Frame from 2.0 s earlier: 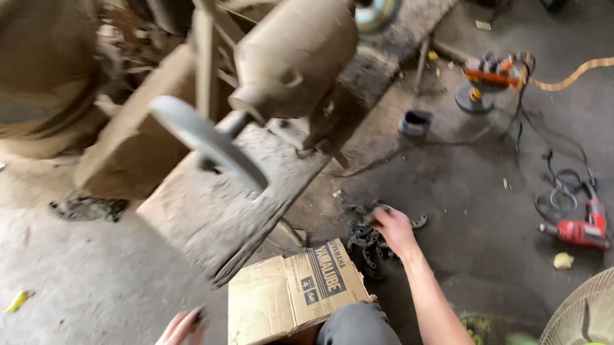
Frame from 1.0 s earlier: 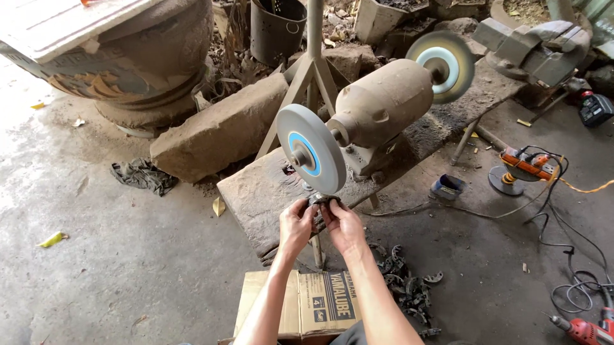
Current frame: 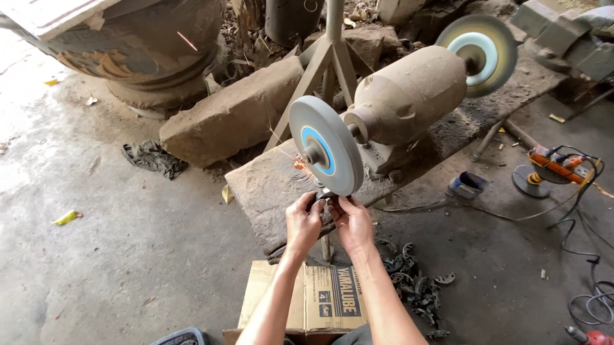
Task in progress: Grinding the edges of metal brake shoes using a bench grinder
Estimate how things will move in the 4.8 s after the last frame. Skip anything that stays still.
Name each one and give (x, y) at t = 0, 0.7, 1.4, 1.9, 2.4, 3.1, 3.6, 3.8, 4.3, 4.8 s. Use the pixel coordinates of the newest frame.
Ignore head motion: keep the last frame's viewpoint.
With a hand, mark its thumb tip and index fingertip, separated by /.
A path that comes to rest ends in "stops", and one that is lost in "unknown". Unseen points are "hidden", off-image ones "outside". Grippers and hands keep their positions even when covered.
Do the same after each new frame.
curved metal brake shoe: (326, 196) (326, 199) (319, 199) (317, 199) (322, 199) (320, 201) (313, 197) (322, 198) stops
left hand: (323, 201)/(322, 198) (326, 203)/(326, 202) (316, 209)/(315, 203) (308, 211)/(306, 199) (322, 210)/(324, 205) (320, 209)/(318, 201) (308, 212)/(308, 203) (317, 215)/(318, 204) (318, 212)/(321, 204) (315, 210)/(319, 202)
right hand: (342, 194)/(342, 193) (343, 193)/(345, 191) (333, 195)/(334, 193) (326, 198)/(325, 195) (340, 194)/(340, 192) (339, 196)/(338, 194) (324, 196)/(324, 193) (335, 196)/(335, 191) stops

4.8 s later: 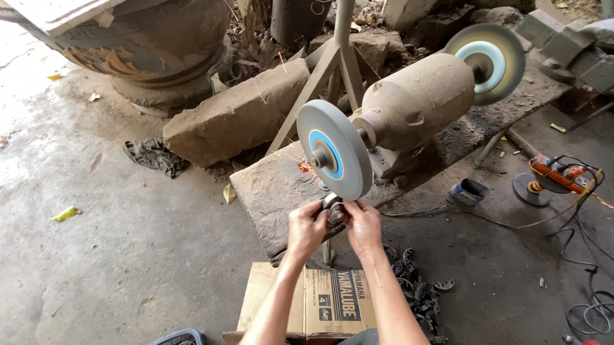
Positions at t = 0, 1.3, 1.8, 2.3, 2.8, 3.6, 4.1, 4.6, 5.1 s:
left hand: (327, 211)/(331, 203) (327, 212)/(329, 203) (328, 209)/(327, 198) (317, 216)/(319, 208) (319, 212)/(319, 202) (319, 216)/(321, 205) (319, 211)/(320, 201) (314, 214)/(314, 200) (319, 214)/(319, 202)

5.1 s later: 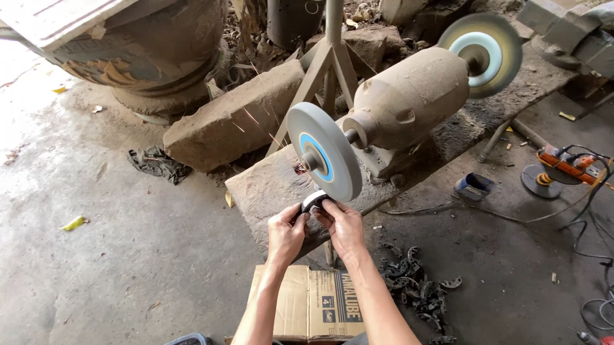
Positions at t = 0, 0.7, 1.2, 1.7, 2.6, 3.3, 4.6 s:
curved metal brake shoe: (314, 200) (312, 201) (314, 202) (312, 201) (323, 203) (318, 204) (329, 200)
left hand: (308, 218)/(307, 205) (307, 217)/(306, 205) (306, 220)/(306, 207) (308, 217)/(308, 205) (316, 215)/(314, 205) (314, 217)/(316, 210) (329, 208)/(330, 203)
right hand: (325, 200)/(324, 199) (325, 201)/(325, 199) (324, 203)/(323, 201) (326, 199)/(326, 201) (335, 204)/(336, 202) (333, 199)/(333, 198) (348, 195)/(348, 194)

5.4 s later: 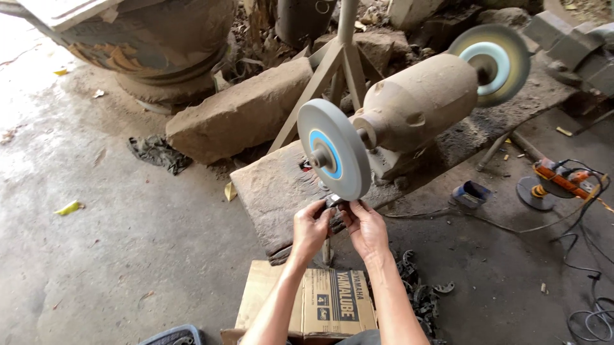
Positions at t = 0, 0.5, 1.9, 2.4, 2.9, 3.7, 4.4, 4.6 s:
left hand: (335, 212)/(332, 203) (339, 205)/(339, 199) (327, 212)/(326, 202) (331, 210)/(332, 201) (312, 212)/(311, 202) (328, 205)/(326, 199) (316, 209)/(315, 200) (325, 209)/(325, 202)
right hand: (354, 198)/(353, 197) (360, 196)/(360, 196) (348, 200)/(347, 199) (350, 199)/(348, 196) (334, 200)/(331, 198) (346, 198)/(343, 198) (337, 200)/(334, 198) (344, 198)/(342, 196)

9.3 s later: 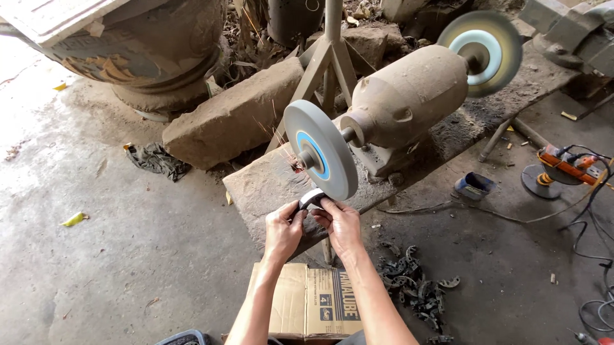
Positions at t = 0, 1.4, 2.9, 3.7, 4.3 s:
curved metal brake shoe: (310, 198) (342, 204) (330, 200) (306, 220) (268, 328)
left hand: (305, 214)/(304, 203) (331, 206)/(332, 205) (321, 206)/(321, 196) (301, 244)/(297, 233) outside/(268, 336)
right hand: (324, 199)/(323, 198) (353, 205)/(352, 209) (346, 202)/(347, 199) (317, 210)/(316, 210) (269, 314)/(263, 315)

